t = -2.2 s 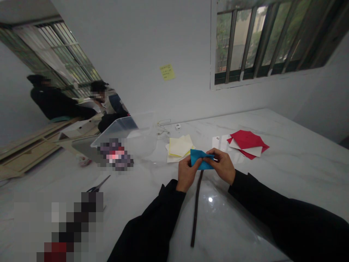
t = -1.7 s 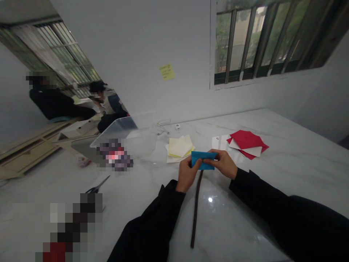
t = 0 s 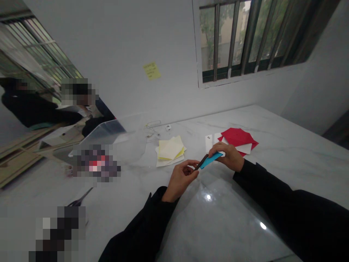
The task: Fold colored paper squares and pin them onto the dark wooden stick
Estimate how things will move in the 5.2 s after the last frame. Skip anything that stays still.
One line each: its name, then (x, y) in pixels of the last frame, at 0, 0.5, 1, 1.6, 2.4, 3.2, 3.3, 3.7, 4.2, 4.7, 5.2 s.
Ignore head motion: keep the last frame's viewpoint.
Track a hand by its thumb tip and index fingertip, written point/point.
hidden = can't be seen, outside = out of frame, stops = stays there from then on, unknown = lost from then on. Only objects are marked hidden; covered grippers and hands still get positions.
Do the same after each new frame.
blue paper square: (210, 160) (207, 160) (210, 159) (198, 144) (200, 142) (191, 139) (192, 140) (202, 145) stops
dark wooden stick: (197, 167) (195, 171) (178, 200) (178, 184) (178, 183) (175, 185) (176, 184) stops
small metal pin: hidden hidden (210, 159) (198, 145) (200, 143) (191, 139) (193, 140) (203, 145) stops
left hand: (199, 172)/(201, 164) (200, 174)/(201, 165) (202, 177)/(202, 167) (190, 163)/(190, 160) (188, 162)/(189, 159) (184, 159)/(184, 156) (185, 160)/(185, 157) (191, 164)/(192, 161) stops
right hand: (211, 158)/(209, 157) (210, 160)/(206, 152) (212, 160)/(209, 153) (215, 146)/(219, 135) (216, 147)/(216, 140) (213, 175)/(216, 180) (211, 169)/(212, 172) (216, 151)/(213, 146) (215, 149)/(217, 155) (217, 173)/(212, 174) (218, 148)/(216, 142)

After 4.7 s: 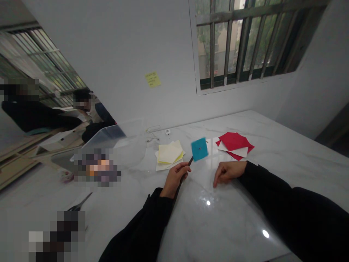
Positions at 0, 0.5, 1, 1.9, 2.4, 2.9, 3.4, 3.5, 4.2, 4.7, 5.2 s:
blue paper square: (200, 149) (200, 149) (198, 148) (198, 148) (198, 148) (199, 148) (198, 148) (198, 148) (200, 149) (183, 138) (188, 148)
dark wooden stick: (179, 188) (178, 187) (179, 187) (178, 188) (178, 188) (178, 188) (178, 188) (178, 188) (179, 188) (183, 190) (188, 206)
small metal pin: (200, 149) (200, 149) (199, 148) (198, 149) (198, 148) (199, 148) (198, 149) (198, 148) (200, 149) (183, 138) (188, 147)
left hand: (190, 167)/(191, 165) (190, 167)/(191, 165) (189, 166)/(189, 165) (189, 166)/(189, 165) (189, 167)/(190, 165) (190, 167)/(190, 165) (190, 167)/(189, 165) (190, 166)/(189, 165) (190, 167)/(190, 166) (182, 163)/(184, 160) (186, 167)/(187, 163)
right hand: (215, 176)/(211, 177) (216, 152)/(214, 146) (211, 172)/(210, 176) (213, 158)/(209, 156) (215, 181)/(210, 182) (215, 152)/(214, 145) (209, 167)/(205, 163) (215, 153)/(214, 147) (226, 195)/(216, 191) (201, 183)/(198, 185) (186, 191)/(185, 196)

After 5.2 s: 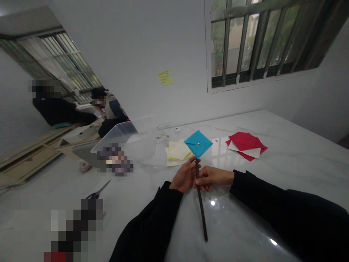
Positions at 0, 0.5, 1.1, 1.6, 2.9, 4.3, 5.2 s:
blue paper square: (198, 144) (192, 159) (195, 161) (197, 161) stops
dark wooden stick: (200, 199) (206, 208) (193, 215) stops
small metal pin: (198, 143) (192, 158) (195, 161) (197, 161) (197, 162) (199, 165) (200, 165)
right hand: (197, 185)/(195, 190) (203, 202)/(197, 206) (202, 163)/(198, 163) (202, 163)/(200, 163) (202, 164)/(202, 162) (203, 167)/(202, 165) (202, 167)/(201, 165)

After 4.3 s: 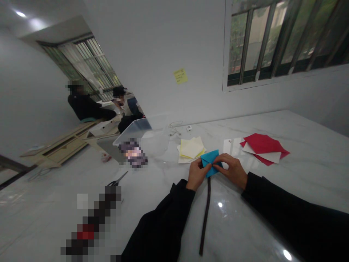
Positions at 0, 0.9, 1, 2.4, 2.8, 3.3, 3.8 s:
blue paper square: (210, 162) (210, 162) (210, 162) (204, 157) (204, 158) stops
small metal pin: (212, 164) (212, 164) (212, 164) (226, 152) (226, 149) (229, 145) (230, 143)
left hand: (213, 164)/(212, 159) (212, 163)/(210, 159) (212, 163)/(211, 159) (201, 157)/(202, 156) (201, 157)/(202, 155) (201, 155)/(202, 155) (201, 154)/(204, 157)
right hand: (216, 165)/(214, 164) (214, 166)/(213, 164) (214, 166)/(213, 164) (228, 152)/(227, 152) (228, 148)/(226, 148) (232, 145)/(228, 145) (232, 145)/(229, 142)

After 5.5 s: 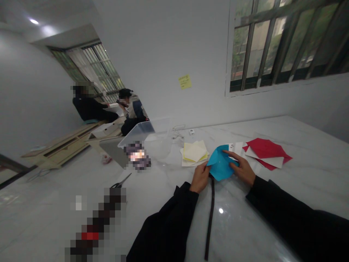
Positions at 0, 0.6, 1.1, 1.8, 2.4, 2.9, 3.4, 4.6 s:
blue paper square: (220, 163) (215, 159) (217, 161) (276, 125) (265, 142) (264, 147) (263, 145) (268, 148)
cream paper square: (195, 151) (195, 151) (195, 151) (195, 151) (194, 147) (192, 150) (189, 151) (224, 168)
left hand: (213, 164)/(217, 165) (202, 157)/(205, 161) (205, 158)/(206, 164) (205, 158)/(207, 161) (197, 158)/(197, 154) (194, 162)/(192, 156) (191, 159)/(191, 159) (215, 164)/(210, 156)
right hand: (230, 164)/(224, 152) (229, 156)/(226, 148) (228, 156)/(221, 159) (285, 138)/(278, 125) (254, 152)/(257, 144) (253, 156)/(254, 151) (252, 151)/(253, 147) unknown

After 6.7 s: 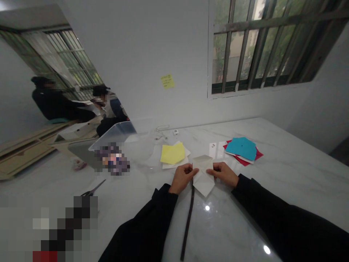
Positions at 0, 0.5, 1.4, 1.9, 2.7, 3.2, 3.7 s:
cream paper square: (203, 175) (205, 175) (208, 167) (207, 168) (204, 169) (205, 169) (204, 174)
left hand: (199, 170)/(196, 173) (200, 170)/(196, 174) (197, 167)/(198, 158) (206, 173)/(205, 172) (204, 170)/(202, 165) (204, 170)/(203, 167) (197, 165)/(198, 169)
right hand: (207, 172)/(204, 171) (207, 172)/(204, 173) (209, 166)/(207, 168) (207, 168)/(204, 169) (207, 168)/(204, 170) (205, 172)/(203, 171) (205, 179)/(202, 176)

